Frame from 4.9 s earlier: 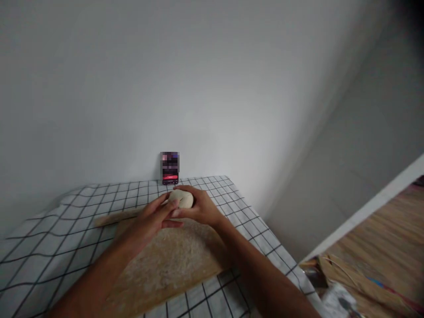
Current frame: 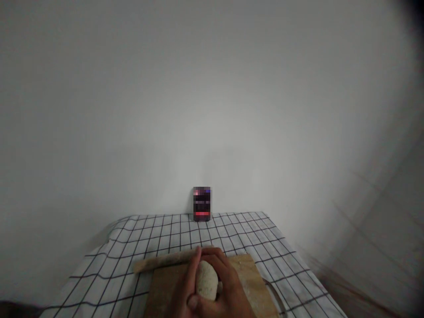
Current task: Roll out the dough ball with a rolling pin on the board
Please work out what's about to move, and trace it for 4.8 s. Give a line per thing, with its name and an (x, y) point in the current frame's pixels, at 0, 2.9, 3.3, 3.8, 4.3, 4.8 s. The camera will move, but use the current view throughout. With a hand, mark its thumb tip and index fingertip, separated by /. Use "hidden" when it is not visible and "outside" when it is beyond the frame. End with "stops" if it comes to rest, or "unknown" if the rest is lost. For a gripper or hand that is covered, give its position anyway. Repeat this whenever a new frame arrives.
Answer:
white dough ball: (207, 281) (214, 293) (223, 313) (219, 309) (212, 295) (222, 305)
wooden rolling pin: (178, 258) (178, 258) (178, 258) (178, 258) (178, 242) (210, 239)
right hand: (192, 306)/(192, 268) (229, 256)/(218, 246) (231, 245)/(220, 245) (211, 249)/(204, 239) (197, 248)/(197, 241) (225, 255)/(227, 253)

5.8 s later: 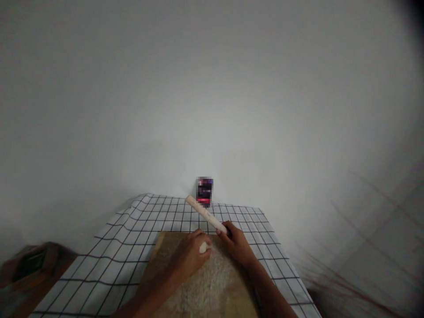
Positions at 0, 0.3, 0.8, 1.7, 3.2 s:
white dough ball: (202, 247) (197, 250) (197, 252) hidden (190, 260)
wooden rolling pin: (209, 217) (210, 219) (210, 218) (209, 220) (186, 249)
left hand: (211, 252)/(210, 247) (207, 253)/(209, 250) (206, 264)/(206, 250) (209, 259)/(210, 258) unknown
right hand: (218, 231)/(219, 233) (219, 231)/(219, 233) (218, 232)/(219, 233) (220, 234)/(221, 234) (202, 231)/(215, 243)

